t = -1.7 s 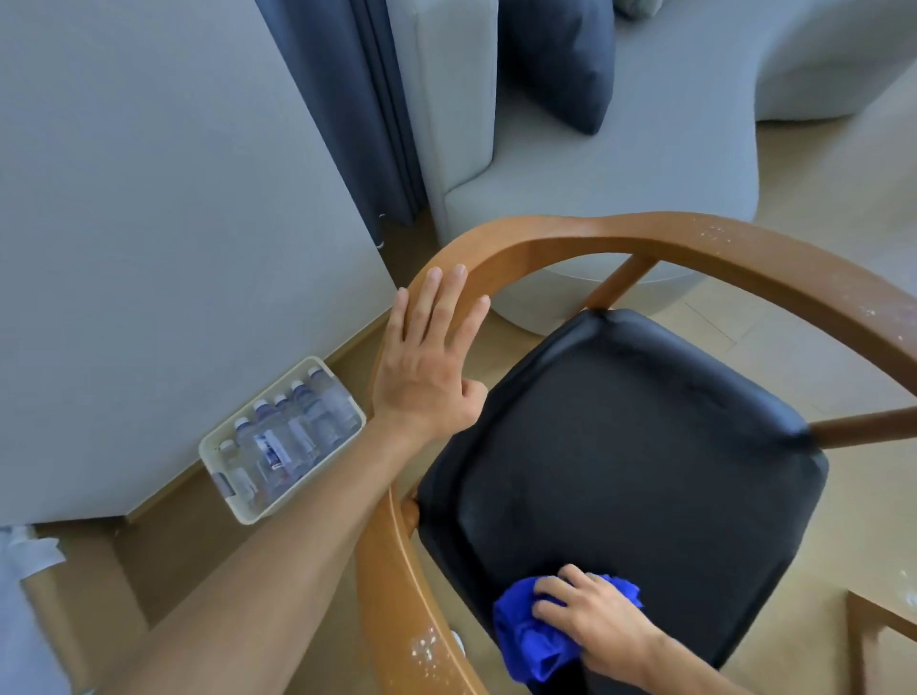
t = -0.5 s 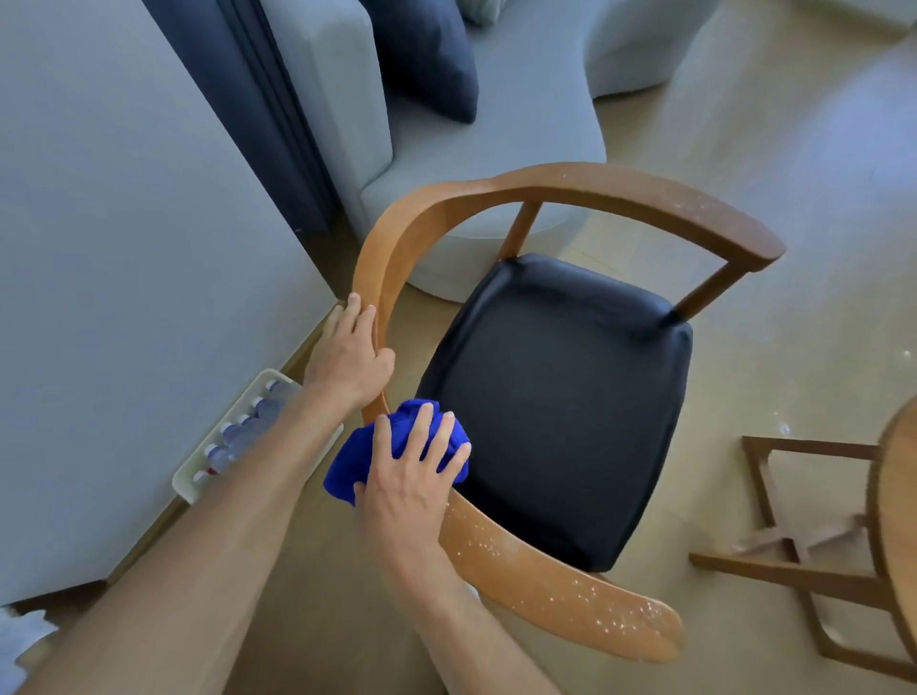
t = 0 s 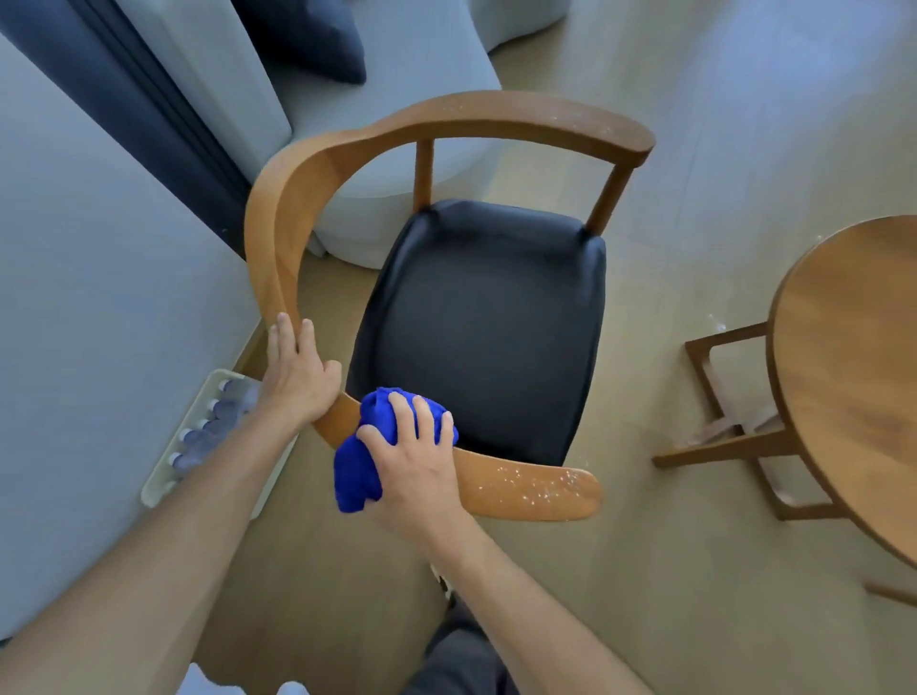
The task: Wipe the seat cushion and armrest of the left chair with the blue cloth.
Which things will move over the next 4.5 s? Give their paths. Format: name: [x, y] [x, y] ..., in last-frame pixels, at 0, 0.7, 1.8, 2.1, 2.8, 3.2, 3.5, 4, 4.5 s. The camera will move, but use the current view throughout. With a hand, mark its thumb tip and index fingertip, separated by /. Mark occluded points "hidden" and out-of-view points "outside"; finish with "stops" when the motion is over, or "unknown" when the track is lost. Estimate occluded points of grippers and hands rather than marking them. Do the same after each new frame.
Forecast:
blue cloth: [380, 437] [549, 500] [501, 482] [313, 374] [480, 482] [538, 494] [352, 427] [436, 462] [280, 317]
left hand: [328, 358]/[301, 317] [315, 382]/[305, 335] [300, 384]/[305, 340] [276, 351]/[300, 324] [481, 466]/[478, 444] [542, 510]/[529, 466] [350, 411]/[359, 386] [475, 478]/[477, 447] [298, 320]/[301, 315]
right hand: [371, 494]/[367, 435] [546, 551]/[539, 472] [485, 541]/[477, 464] [281, 421]/[290, 339] [588, 450]/[563, 430] [573, 456]/[548, 432] [498, 458]/[515, 437] [505, 457]/[510, 438] [502, 456]/[513, 448]

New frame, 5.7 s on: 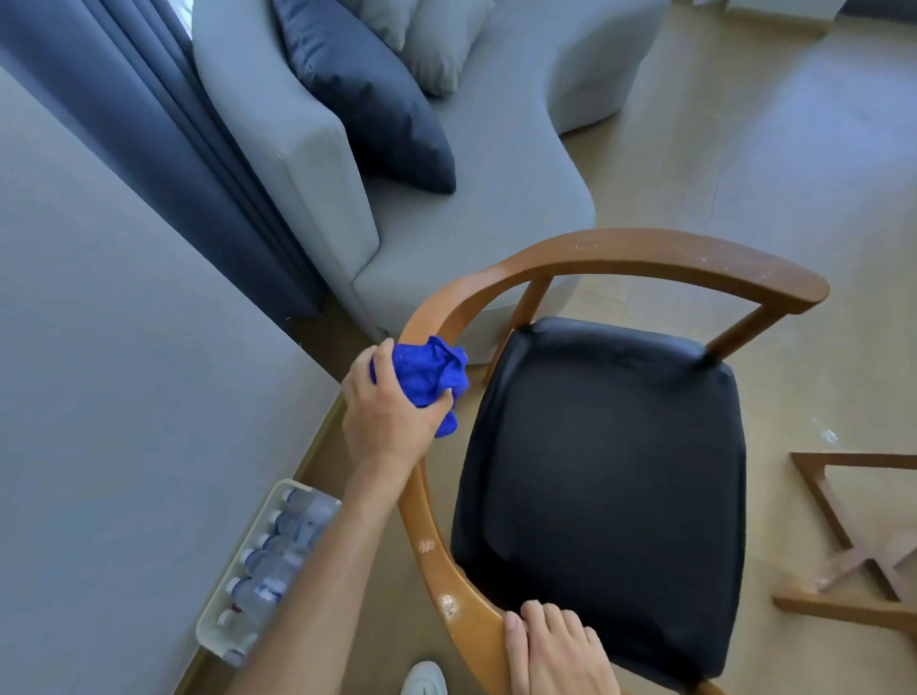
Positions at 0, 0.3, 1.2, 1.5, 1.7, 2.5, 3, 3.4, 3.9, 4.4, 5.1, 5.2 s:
blue cloth: [426, 377] [444, 339] [425, 430] [441, 344] [452, 319] [450, 277] [507, 262] [752, 276] [592, 249] [637, 243] [668, 250] [574, 242]
left hand: [447, 389]/[389, 342] [461, 357]/[413, 309] [451, 466]/[382, 407] [453, 362]/[404, 311] [476, 330]/[441, 282] [396, 273]/[407, 268] [475, 264]/[449, 251] [515, 271]/[502, 246] [509, 275]/[504, 243] [511, 277]/[508, 237] [511, 273]/[505, 236] [509, 276]/[492, 246]
right hand: [516, 614]/[529, 642] [515, 614]/[531, 635] [514, 612]/[530, 630] [515, 616]/[528, 623] [510, 582]/[510, 558] [450, 288]/[449, 246] [483, 259]/[510, 244] [743, 262]/[778, 250] [579, 249]/[600, 232] [623, 237]/[649, 231] [648, 238]/[679, 234] [556, 240]/[579, 231]

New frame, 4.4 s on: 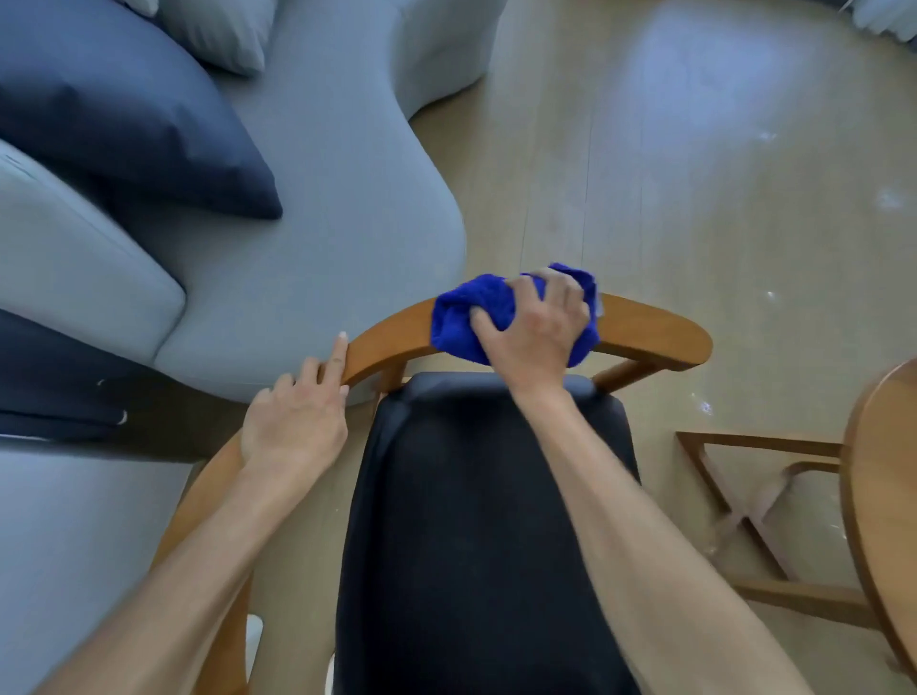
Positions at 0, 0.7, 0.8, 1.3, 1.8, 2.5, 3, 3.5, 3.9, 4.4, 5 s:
blue cloth: [502, 312] [540, 316] [423, 319] [647, 338] [392, 349] [377, 408] [514, 537] [517, 530] [516, 531] [538, 440] [484, 464]
left hand: [345, 380]/[333, 324] [344, 375]/[328, 323] [342, 377]/[314, 334] [303, 424]/[277, 373] [311, 416]/[261, 348] [291, 409]/[262, 352] [291, 409]/[262, 361] [286, 408]/[261, 358] [285, 408]/[260, 359] [289, 410]/[262, 359] [293, 416]/[287, 363]
right hand: [484, 308]/[515, 294] [514, 304]/[549, 292] [400, 320]/[429, 300] [625, 327]/[662, 307] [379, 363]/[400, 325] [402, 424]/[389, 392] [514, 555]/[524, 488] [492, 573]/[516, 505] [513, 568]/[509, 514] [534, 451]/[550, 416] [494, 470]/[479, 432]

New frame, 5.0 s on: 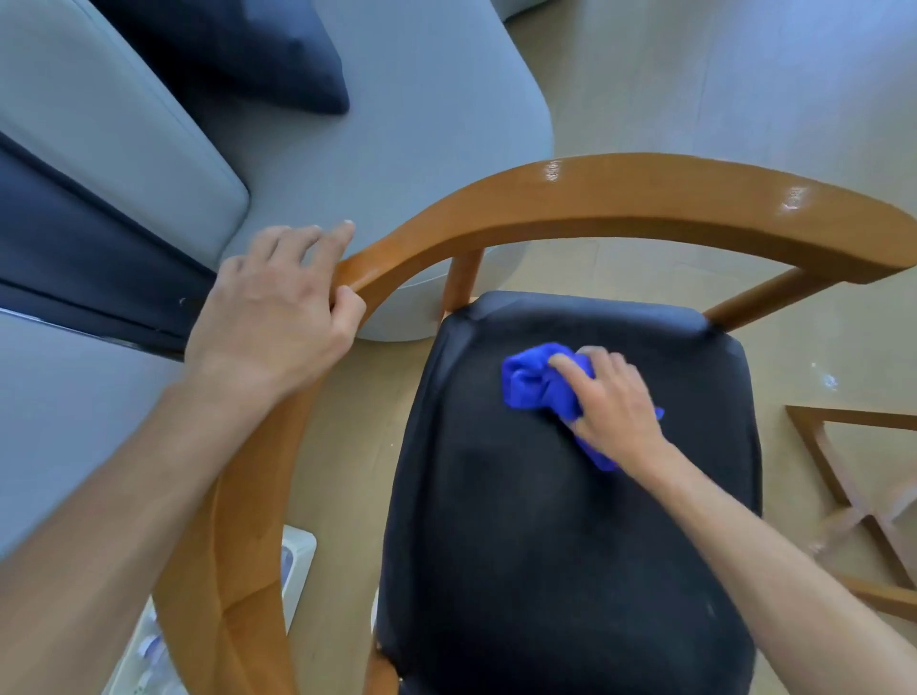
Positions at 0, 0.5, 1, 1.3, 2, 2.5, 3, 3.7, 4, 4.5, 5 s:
blue cloth: [562, 394] [457, 610] [576, 418] [495, 631] outside [506, 333] [402, 554] [455, 438] [741, 397] [421, 436] [513, 458]
left hand: [343, 282]/[341, 226] [362, 291]/[377, 231] [395, 312]/[402, 238] [396, 314]/[405, 237] [394, 319]/[396, 241] [395, 316]/[400, 236] [395, 316]/[401, 235] [390, 321]/[394, 243] [396, 318]/[397, 239] [395, 319]/[397, 239] [406, 319]/[402, 239]
right hand: [574, 403]/[560, 356] [504, 645]/[452, 611] [573, 435]/[587, 398] [546, 650]/[499, 619] outside [511, 335]/[519, 296] [418, 557]/[386, 538] [469, 439]/[444, 407] [738, 397]/[779, 375] [432, 472]/[413, 436] [537, 503]/[522, 452]

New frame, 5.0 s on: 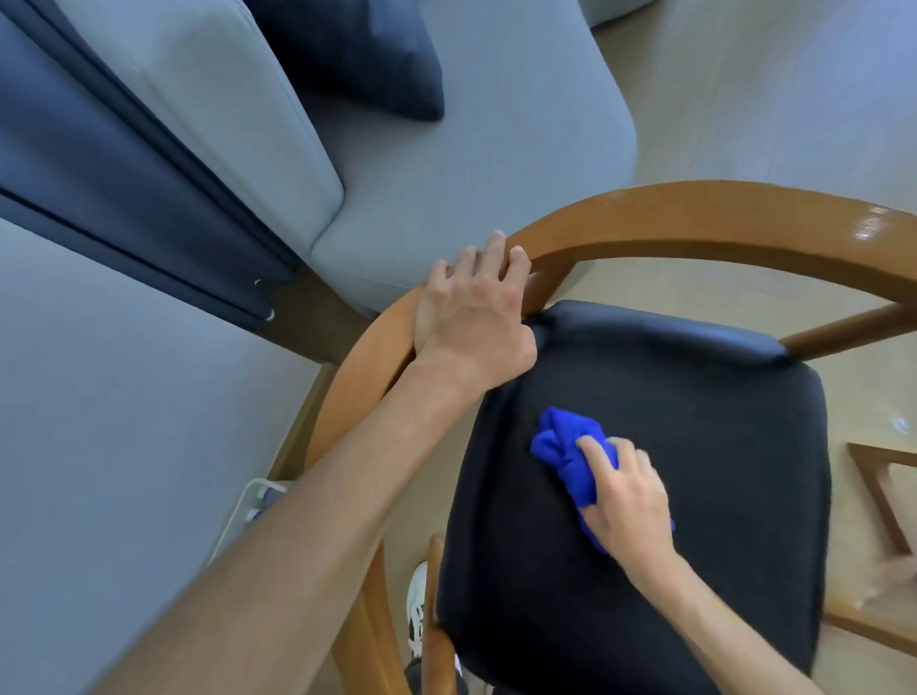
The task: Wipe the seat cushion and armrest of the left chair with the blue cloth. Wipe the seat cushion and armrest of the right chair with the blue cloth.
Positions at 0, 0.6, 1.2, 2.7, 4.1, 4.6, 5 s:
blue cloth: [580, 461] [459, 371] outside hidden hidden hidden hidden
left hand: [510, 322]/[511, 248] [322, 251]/[354, 232] [440, 529]/[441, 446] outside unknown
right hand: [601, 506]/[591, 456] [440, 371]/[481, 288] outside unknown

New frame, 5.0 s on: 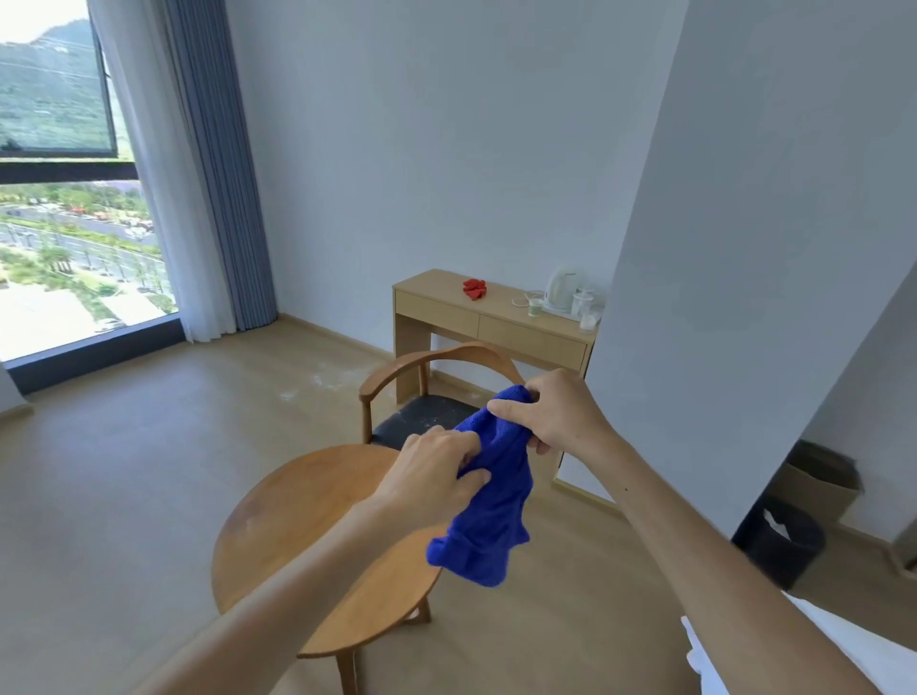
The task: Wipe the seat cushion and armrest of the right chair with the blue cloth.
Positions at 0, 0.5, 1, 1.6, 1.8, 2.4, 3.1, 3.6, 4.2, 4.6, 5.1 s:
blue cloth: [487, 487] [461, 459] [358, 436] [246, 436] [272, 431] [372, 438] [381, 453] [380, 458] [400, 428] [409, 419] [417, 461]
left hand: [486, 461]/[473, 467] [430, 383]/[427, 391] [349, 306]/[352, 314] [169, 303]/[165, 309] [138, 346]/[131, 355] [234, 377]/[235, 398] [235, 389]/[241, 410] [307, 362]/[287, 387] [283, 349]/[297, 338] [388, 353]/[406, 339] [403, 395]/[401, 362]
right hand: [489, 401]/[517, 416] [505, 443]/[500, 442] [474, 525]/[469, 508] [383, 475]/[375, 477] [432, 419]/[422, 423] [506, 386]/[489, 394] [532, 403]/[498, 405] [452, 378]/[459, 391] [508, 371]/[497, 349] [423, 363]/[404, 334] [414, 367]/[419, 366]

